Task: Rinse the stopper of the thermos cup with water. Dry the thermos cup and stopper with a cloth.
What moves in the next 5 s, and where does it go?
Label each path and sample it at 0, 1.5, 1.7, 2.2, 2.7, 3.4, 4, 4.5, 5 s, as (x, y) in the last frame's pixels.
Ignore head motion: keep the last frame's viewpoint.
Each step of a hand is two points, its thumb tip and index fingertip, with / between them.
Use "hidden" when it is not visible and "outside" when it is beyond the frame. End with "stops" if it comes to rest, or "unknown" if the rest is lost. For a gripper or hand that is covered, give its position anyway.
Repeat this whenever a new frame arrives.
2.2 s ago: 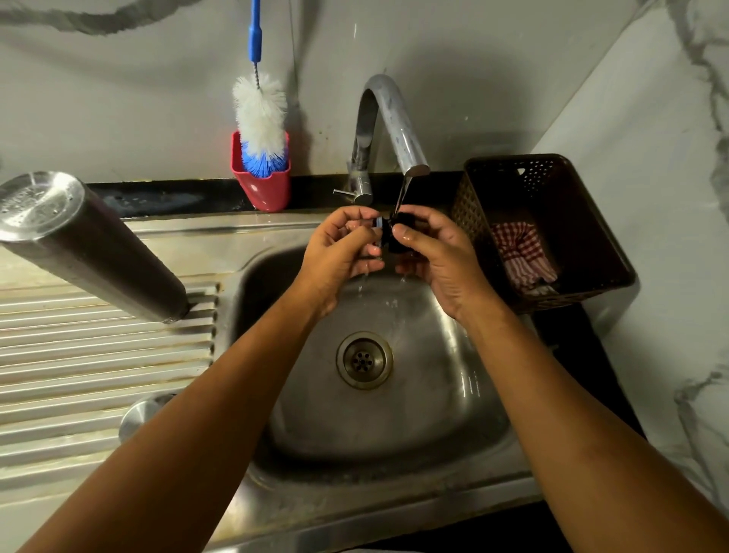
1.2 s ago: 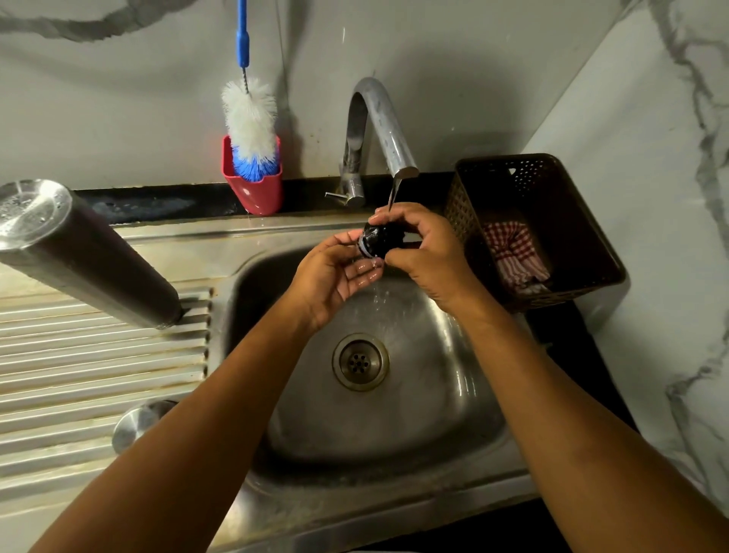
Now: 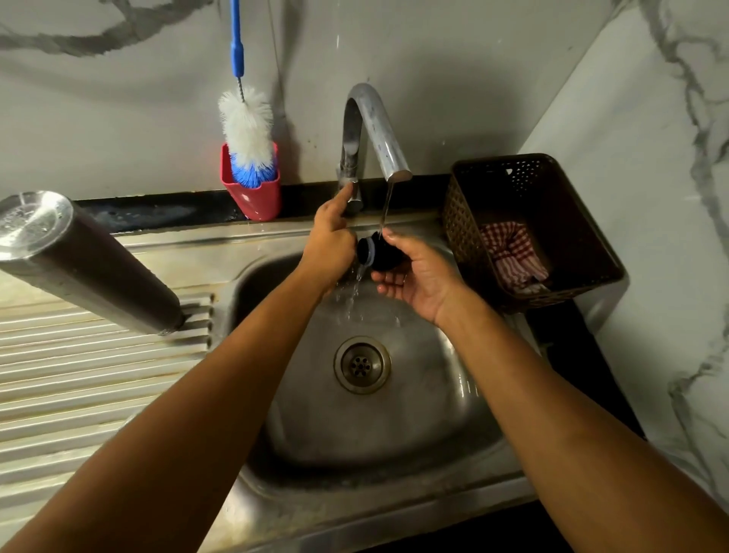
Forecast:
black thermos stopper: (380, 252) (405, 334) (374, 391) (292, 369) (155, 368) (151, 369) stops
red and white checkered cloth: (514, 255) (514, 255) (514, 255) (514, 255) (514, 255) (514, 255) (514, 255) (509, 251) (501, 242)
left hand: (349, 240)/(347, 185) (353, 354)/(379, 327) (320, 412)/(341, 399) (224, 378)/(244, 361) (83, 354)/(127, 378) (143, 370)/(129, 370) (379, 391)/(396, 338) (490, 279)/(494, 246) (492, 272)/(501, 234)
right hand: (380, 234)/(375, 242) (417, 369)/(405, 306) (370, 414)/(375, 380) (284, 386)/(298, 346) (167, 379)/(141, 347) (196, 357)/(184, 336) (420, 384)/(405, 351) (523, 243)/(524, 221) (522, 233)/(518, 230)

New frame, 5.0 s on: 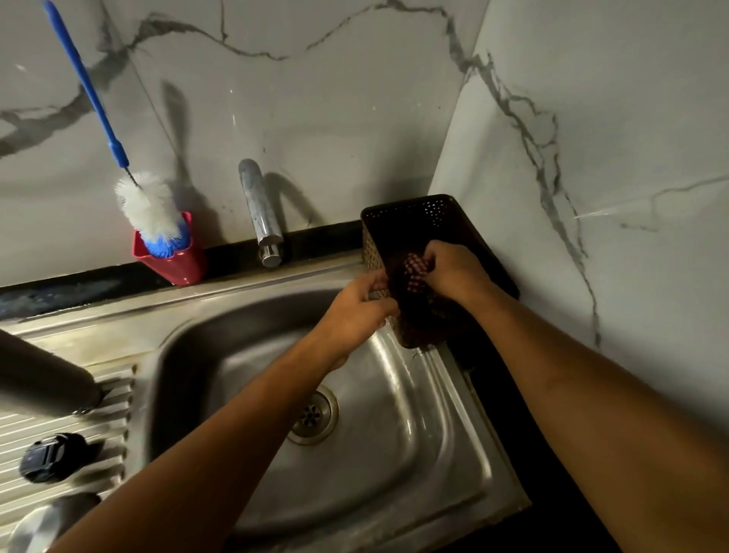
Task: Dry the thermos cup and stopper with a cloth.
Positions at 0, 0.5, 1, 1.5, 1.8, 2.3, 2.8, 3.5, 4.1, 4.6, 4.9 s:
stainless steel thermos body: (40, 376) (40, 376) (40, 376) (40, 376) (40, 376) (17, 352) (49, 313) (200, 405) (247, 453) (236, 433) (195, 451)
red and white checkered cloth: (417, 276) (448, 264) (257, 387) (178, 420) (148, 399) (87, 357) (111, 293) (177, 361) (225, 425) (184, 374) (112, 448)
left hand: (394, 309)/(401, 273) (378, 283)/(377, 261) (230, 387)/(224, 309) (94, 410)/(105, 381) (42, 443)/(61, 407) (21, 387)/outside outside/(8, 279) (121, 366)/(204, 375) (212, 420)/(267, 435) (164, 405)/(230, 408) (105, 374)/(209, 413)
right hand: (430, 267)/(428, 264) (470, 266)/(449, 243) (263, 360)/(227, 369) (221, 374)/(172, 390) (180, 367)/(138, 379) (91, 328)/(69, 334) (82, 295)/(121, 231) (132, 376)/(161, 310) (208, 473)/(193, 389) (155, 391)/(157, 318) (72, 497)/(73, 404)

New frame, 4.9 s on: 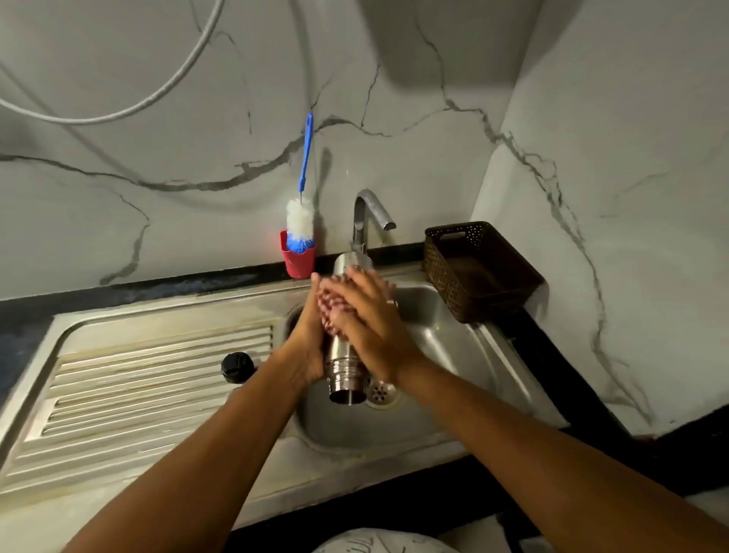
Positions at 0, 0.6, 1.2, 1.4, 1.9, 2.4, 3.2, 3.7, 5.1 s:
stainless steel thermos body: (346, 342) (335, 337) (334, 328) (323, 316) (341, 331) (346, 331) (349, 363) (388, 335) (356, 347)
red and white checkered cloth: (331, 306) (323, 292) (324, 275) (310, 301) (333, 296) (355, 279) (351, 284) (401, 290) (368, 315)
left hand: (322, 275)/(368, 304) (336, 287)/(362, 310) (326, 278)/(353, 301) (313, 281)/(340, 301) (337, 288)/(356, 308) (351, 284)/(373, 307) (383, 331)/(377, 295) (390, 362)/(372, 283) (333, 295)/(349, 281)
right hand: (333, 308)/(322, 276) (326, 288)/(324, 266) (325, 264)/(326, 249) (303, 317)/(305, 279) (329, 302)/(329, 270) (347, 285)/(351, 254) (351, 290)/(349, 277) (379, 280)/(392, 302) (374, 300)/(350, 327)

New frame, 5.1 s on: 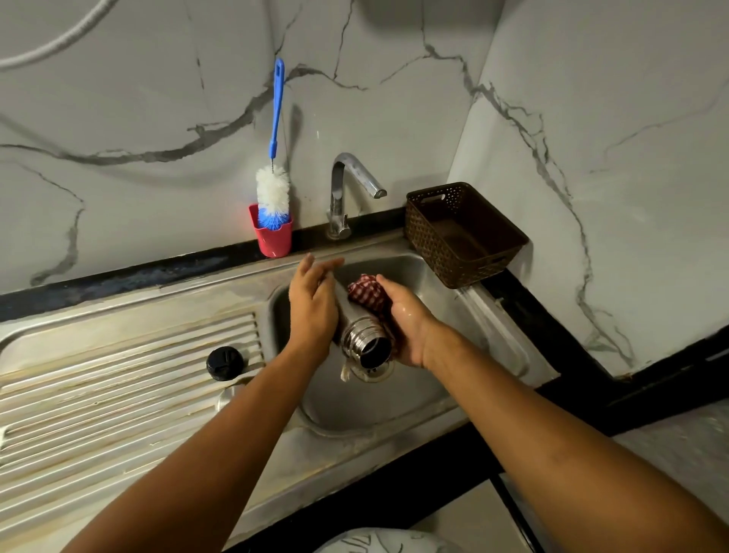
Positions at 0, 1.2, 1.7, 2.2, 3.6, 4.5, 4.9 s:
stainless steel thermos body: (359, 328) (366, 324) (396, 313) (342, 343) (350, 357) (368, 305) (358, 315)
red and white checkered cloth: (368, 293) (364, 245) (384, 282) (380, 275) (360, 259) (408, 261) (392, 248)
left hand: (329, 276)/(344, 259) (388, 297)/(376, 268) (396, 331)/(374, 283) (388, 312)/(346, 245) (378, 305)/(341, 268) (395, 321)/(350, 246) (400, 313)/(349, 251)
right hand: (374, 277)/(348, 307) (375, 266)/(376, 225) (373, 248)/(393, 268) (387, 297)/(384, 258) (353, 269)/(379, 234) (412, 223)/(402, 240) (387, 245)/(393, 221)

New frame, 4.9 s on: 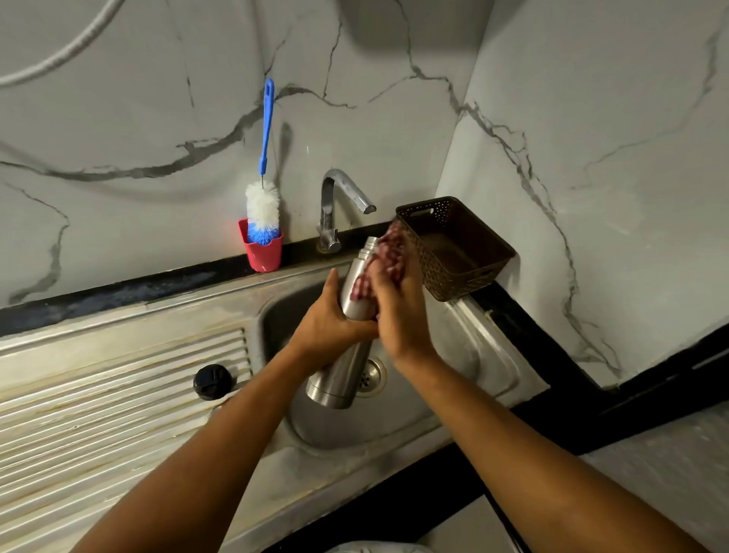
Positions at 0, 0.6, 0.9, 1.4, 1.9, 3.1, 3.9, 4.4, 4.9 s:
stainless steel thermos body: (349, 331) (385, 338) (388, 312) (329, 332) (333, 337) (325, 327) (302, 280) (247, 262) (171, 289)
red and white checkered cloth: (382, 265) (408, 301) (426, 338) (365, 309) (319, 326) (339, 295) (350, 325) (304, 342) (286, 331)
left hand: (391, 329)/(339, 266) (385, 360)/(377, 258) (395, 351)/(359, 242) (368, 331)/(320, 294) (319, 299)/(346, 311) (321, 282)/(355, 309) (314, 263)/(278, 245) (277, 269)/(221, 233) (201, 299)/(150, 269)
right hand: (377, 262)/(382, 237) (383, 288)/(401, 312) (402, 278)/(383, 303) (380, 273)/(365, 276) (307, 320)/(303, 285) (334, 289)/(335, 268) (341, 301)/(310, 312) (304, 313)/(275, 324) (292, 300)/(272, 312)

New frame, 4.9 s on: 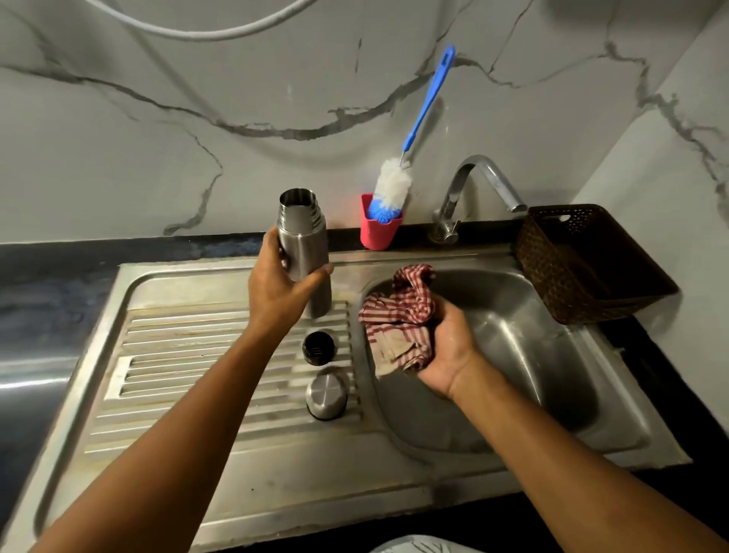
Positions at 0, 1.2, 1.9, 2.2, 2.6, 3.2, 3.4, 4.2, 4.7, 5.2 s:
black thermos stopper: (319, 348) (319, 348) (368, 321) (409, 366) hidden hidden hidden hidden hidden hidden
stainless steel thermos body: (305, 253) (305, 273) stops
red and white checkered cloth: (400, 318) (397, 312) (439, 300) (428, 335) (480, 350) (517, 356) (519, 343) (508, 326) (525, 346) (508, 351)
left hand: (330, 269)/(291, 230) (314, 306)/(277, 284) (359, 292)/(369, 307) (421, 304)/(436, 327) (456, 293)/(465, 318) (527, 299)/(508, 319) (496, 284)/(516, 318) (491, 276)/(502, 322) (526, 289)/(513, 300) (522, 290)/(499, 311)
right hand: (416, 290)/(387, 295) (419, 282)/(386, 284) (470, 281)/(435, 275) (442, 304)/(427, 298) (472, 347)/(471, 320) (519, 298)/(503, 305) (522, 325)/(511, 315) (499, 303)/(496, 304) (517, 272)/(505, 292) (504, 278)/(491, 297)

